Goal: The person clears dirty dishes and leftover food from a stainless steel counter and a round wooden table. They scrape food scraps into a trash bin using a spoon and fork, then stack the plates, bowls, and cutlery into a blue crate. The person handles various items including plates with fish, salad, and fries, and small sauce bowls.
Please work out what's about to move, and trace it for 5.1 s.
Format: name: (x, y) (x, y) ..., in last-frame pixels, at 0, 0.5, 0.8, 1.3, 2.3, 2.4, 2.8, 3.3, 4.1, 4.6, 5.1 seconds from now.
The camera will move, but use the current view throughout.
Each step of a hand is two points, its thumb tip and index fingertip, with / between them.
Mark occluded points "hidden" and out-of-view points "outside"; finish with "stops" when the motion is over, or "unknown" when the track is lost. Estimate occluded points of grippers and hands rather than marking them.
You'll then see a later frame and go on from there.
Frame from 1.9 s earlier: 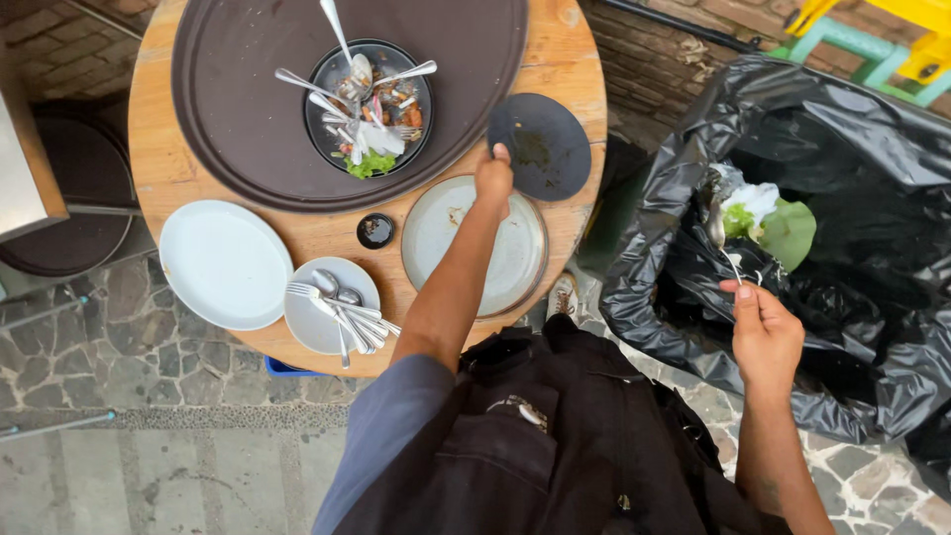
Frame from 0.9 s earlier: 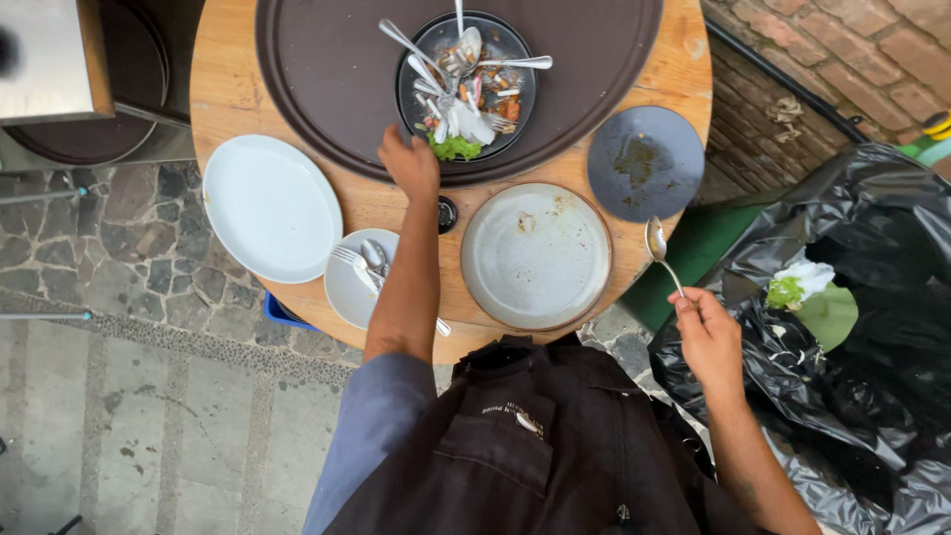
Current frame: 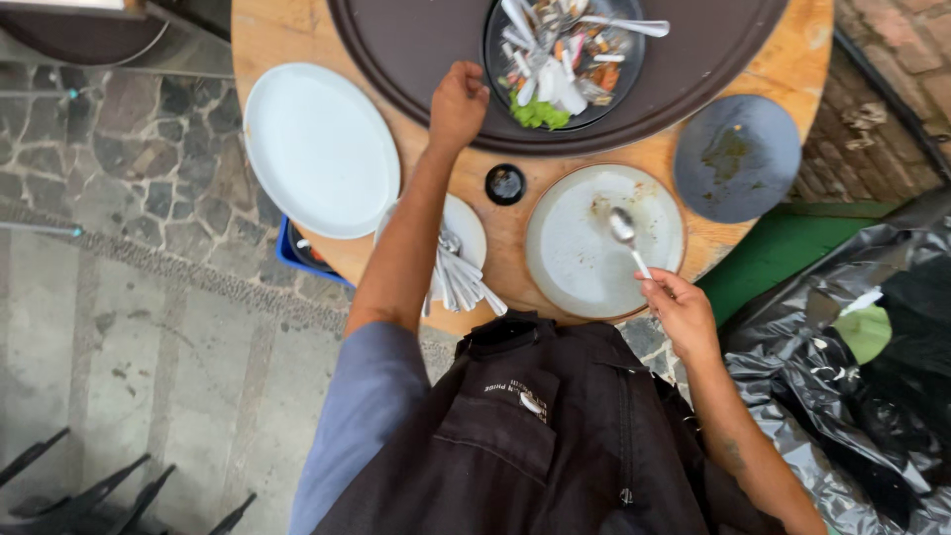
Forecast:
metal spoon: (632, 245) (471, 237) hidden hidden hidden hidden hidden hidden hidden hidden hidden
dark round plate: (565, 56) (565, 56) (565, 56) (557, 45) (591, 176) (596, 201) (590, 267) (485, 342) (286, 440) (315, 412) (311, 402)
metal spoon: (624, 25) (624, 25) (624, 25) (610, 24) (652, 140) (654, 165) (642, 246) (557, 313) (410, 295) hidden hidden
metal fork: outside outside outside outside (568, 72) (571, 101) (572, 171) (415, 280) (179, 443) (212, 379) (335, 315)
bunch of metal cutlery: (525, 33) (525, 33) (525, 33) (513, 18) (534, 159) (539, 183) (530, 252) (416, 355) (234, 477) (257, 417) (257, 414)
white paper napkin: (556, 85) (556, 85) (556, 85) (555, 87) (601, 223) (604, 246) (596, 310) (509, 381) (327, 455) (340, 436) (339, 429)
metal spoon: (562, 24) (562, 24) (562, 24) (557, 22) (579, 155) (585, 180) (583, 242) (469, 323) (266, 432) (283, 407) (300, 383)
lettuce leaf: (539, 113) (539, 113) (539, 113) (536, 111) (584, 254) (588, 278) (578, 342) (501, 415) (338, 483) (334, 467) (333, 457)
left hand: (482, 89)/(473, 74) (425, 172)/(426, 164) (474, 127)/(473, 108) (494, 78)/(483, 66) (523, 209)/(525, 182) (527, 232)/(529, 201) (525, 278)/(526, 253) (449, 351)/(442, 306) (310, 455)/(289, 413) (322, 400)/(319, 363) (322, 401)/(317, 367)
right hand: (642, 284)/(633, 276) (496, 258)/(493, 245) (590, 138)/(592, 127) (620, 90)/(635, 72) (676, 185)/(697, 160) (676, 200)/(695, 169) (647, 258)/(653, 244) (594, 344)/(592, 331) (440, 297)/(439, 282) (298, 330)/(302, 305) (391, 277)/(393, 271)

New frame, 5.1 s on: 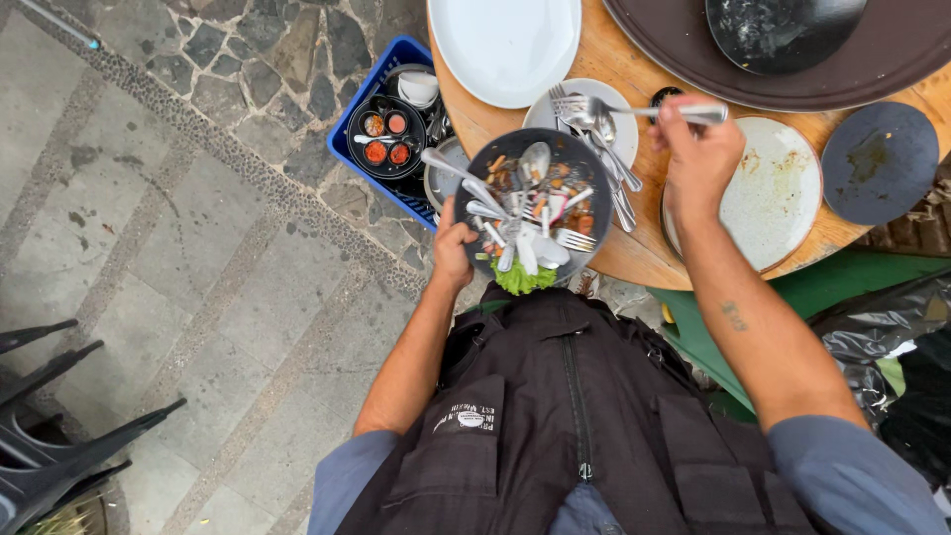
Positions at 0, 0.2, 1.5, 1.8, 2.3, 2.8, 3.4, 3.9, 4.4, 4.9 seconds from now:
dark round plate: (532, 208) (507, 206) (553, 167) (552, 173) (554, 177) (531, 174) (529, 176) (463, 198) (449, 201) (451, 200)
metal fork: (639, 111) (624, 149) hidden hidden hidden hidden hidden hidden hidden hidden
bunch of metal cutlery: (483, 195) (454, 197) (486, 182) (482, 185) (492, 186) (558, 127) (617, 105) (622, 118) (586, 166) (573, 187)
white paper napkin: (541, 250) (521, 246) hidden hidden hidden (544, 193) (570, 144) (584, 138) (563, 154) (571, 138)
metal spoon: (528, 184) (501, 184) (533, 135) (535, 140) (536, 138) (529, 140) (534, 173) (470, 193) (458, 195) (458, 193)
lettuce leaf: (523, 276) (507, 275) (554, 251) (560, 252) (556, 252) (552, 240) (539, 243) (485, 256) (473, 262) (475, 261)
left hand: (471, 234)/(476, 198) (452, 236)/(453, 197) (504, 231)/(492, 194) (505, 230)/(494, 196) (502, 231)/(491, 189) (488, 227)/(482, 184) (474, 228)/(464, 179) (423, 251)/(409, 208) (407, 256)/(394, 208) (408, 256)/(395, 212)
right hand: (661, 113)/(663, 109) (647, 154)/(648, 150) (502, 204)/(499, 172) (511, 214)/(496, 179) (503, 193)/(503, 180) (550, 126)/(542, 125) (638, 82)/(633, 79) (660, 97)/(658, 94) (589, 189)/(583, 185) (606, 202)/(574, 194)

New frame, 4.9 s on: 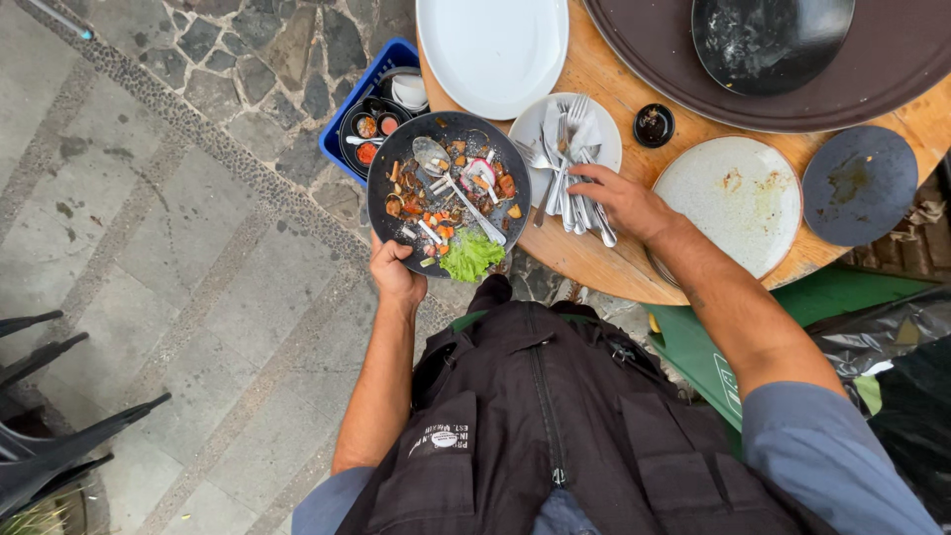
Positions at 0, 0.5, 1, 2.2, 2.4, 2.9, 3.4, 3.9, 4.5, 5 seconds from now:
dark round plate: (449, 195) (455, 194) (461, 194) (467, 191) (466, 189) (466, 188) (459, 193) (484, 186) (658, 221) (826, 356)
white paper napkin: (572, 137) (563, 132) (561, 134) (578, 161) (589, 178) (630, 237) (582, 178) (622, 165) (890, 407) (933, 475)
metal spoon: (456, 187) (463, 188) (468, 188) (474, 185) (474, 183) (474, 183) (467, 187) (491, 179) (668, 223) (880, 381)
lettuce leaf: (471, 257) (478, 259) (481, 258) (483, 256) (483, 254) (481, 253) (477, 258) (495, 253) (625, 292) (758, 406)
left hand: (404, 250)/(392, 204) (410, 250)/(397, 202) (415, 248)/(400, 201) (421, 242)/(410, 195) (420, 241)/(409, 194) (418, 238)/(408, 191) (413, 244)/(401, 198) (432, 233)/(424, 185) (581, 237)/(602, 184) (750, 339)/(778, 315)
right hand: (604, 202)/(573, 193) (577, 149)/(586, 136) (574, 143)/(584, 141) (599, 165)/(608, 166) (620, 188)/(628, 187) (642, 218)/(649, 211) (591, 142)/(599, 148) (655, 161)/(654, 166) (931, 433)/(926, 434) (824, 423)/(856, 423)

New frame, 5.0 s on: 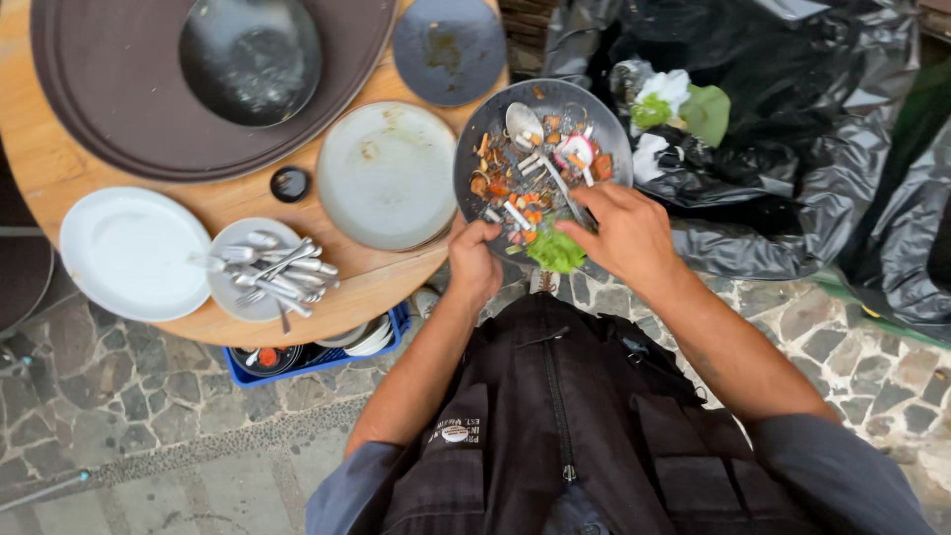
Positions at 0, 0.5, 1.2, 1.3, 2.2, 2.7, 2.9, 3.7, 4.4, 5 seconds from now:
dark round plate: (542, 171) (579, 144) (563, 132) (563, 132) (579, 150) (578, 147) (585, 154) (572, 124) (583, 160) (551, 162)
metal spoon: (547, 160) (620, 162) (611, 193) (591, 210) (657, 159) (618, 181) (633, 138) (591, 201) (676, 149) (693, 137)
lettuce leaf: (556, 250) (586, 218) (566, 203) (567, 195) (611, 157) (635, 136) stops
left hand: (490, 227)/(488, 190) (516, 158)/(533, 146) (525, 127)/(518, 118) (528, 126)/(517, 114) (548, 138)/(531, 117) (551, 135)/(531, 113) (556, 138)/(536, 117) (536, 128)/(518, 101) (548, 138)/(534, 123) (479, 170)/(477, 153)
right hand: (566, 221)/(580, 196) (659, 204)/(653, 196) (661, 233)/(648, 210) (642, 247)/(630, 222) (662, 213)/(660, 184) (645, 218)/(642, 183) (644, 201)/(643, 166) (637, 243)/(630, 211) (677, 192)/(675, 158) (706, 187)/(697, 168)

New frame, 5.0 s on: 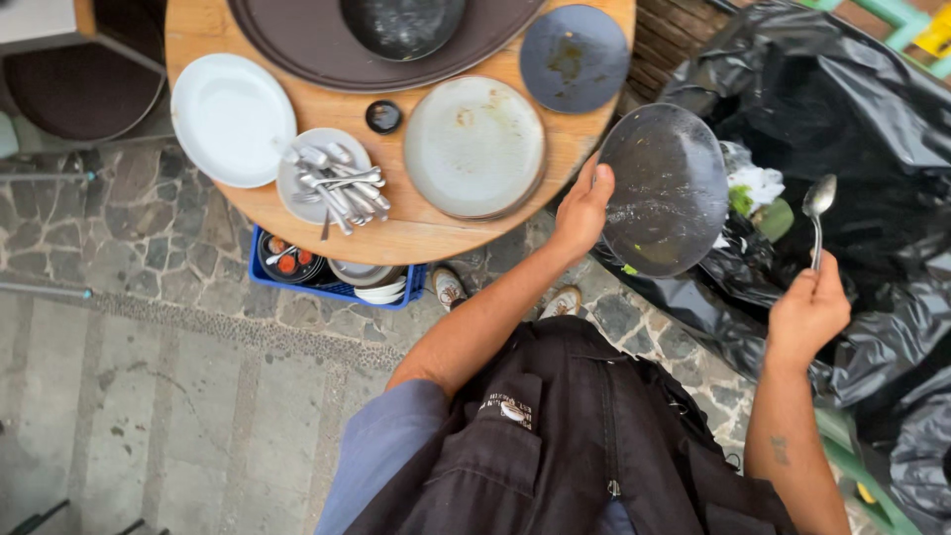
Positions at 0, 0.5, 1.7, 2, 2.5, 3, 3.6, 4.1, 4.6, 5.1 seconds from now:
dark round plate: (661, 190) (530, 228) (466, 44) (478, 45) (490, 8) (490, 8) (490, 8) hidden hidden hidden
metal spoon: (817, 223) (642, 205) (541, 155) (537, 159) (486, 183) (416, 185) hidden hidden hidden hidden
left hand: (603, 165)/(601, 151) (459, 232)/(479, 223) (414, 56)/(414, 56) (430, 52)/(421, 62) (412, 50)/(416, 61) (344, 313)/(350, 309) (384, 518)/(391, 511) (291, 531)/(302, 522) (229, 497)/(240, 496) (121, 333)/(129, 322)
right hand: (808, 275)/(807, 253) (667, 245)/(651, 249) (564, 187)/(561, 191) (564, 185)/(562, 190) (518, 198)/(515, 195) (441, 208)/(429, 190) (375, 325)/(370, 316) (386, 364)/(403, 374) (256, 311)/(278, 314) (35, 151)/(51, 155)

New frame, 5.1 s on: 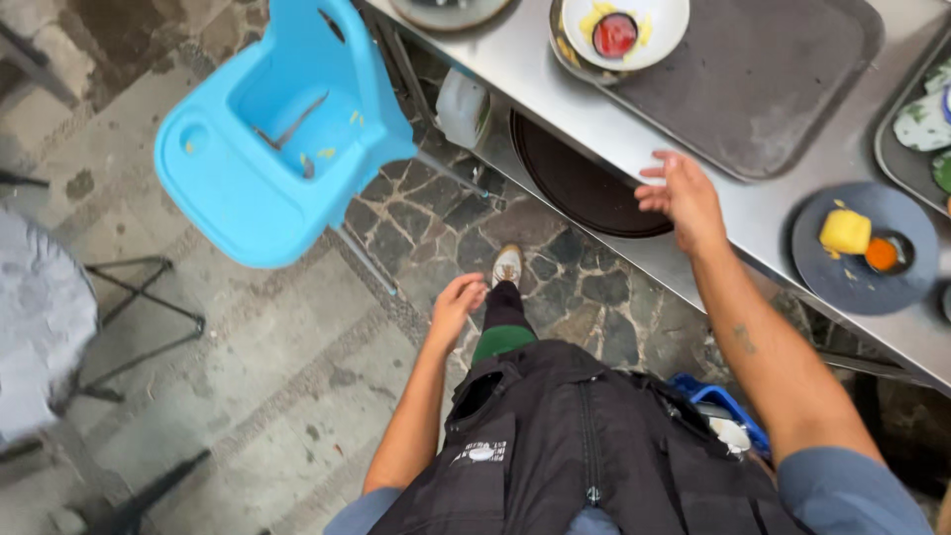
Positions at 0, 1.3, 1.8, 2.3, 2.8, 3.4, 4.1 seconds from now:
gray plate with macaroni scraps: (572, 52) (608, 65) (604, 33) (604, 33) (604, 33) (604, 33) (594, 91)
white bowl with fries and ketchup cup: (626, 21) (683, 151) (605, 160) (637, 173) (637, 173) (637, 173) (598, 164)
stacked plates with cutlery and sauce cup: (449, 9) (449, 9) (449, 9) (515, 35) (511, 48) (485, 40) (479, 68)
left hand: (474, 287)/(479, 280) (547, 131)/(540, 120) (509, 144)/(509, 142) (438, 62)/(427, 58) (443, 27)/(440, 43) (405, 23)/(414, 36) (570, 135)/(563, 121)
right hand: (674, 159)/(656, 158) (718, 161)/(717, 162) (653, 146)/(655, 147) (666, 117)/(671, 120) (551, 86)/(547, 89) (530, 83)/(533, 71) (659, 143)/(661, 150)

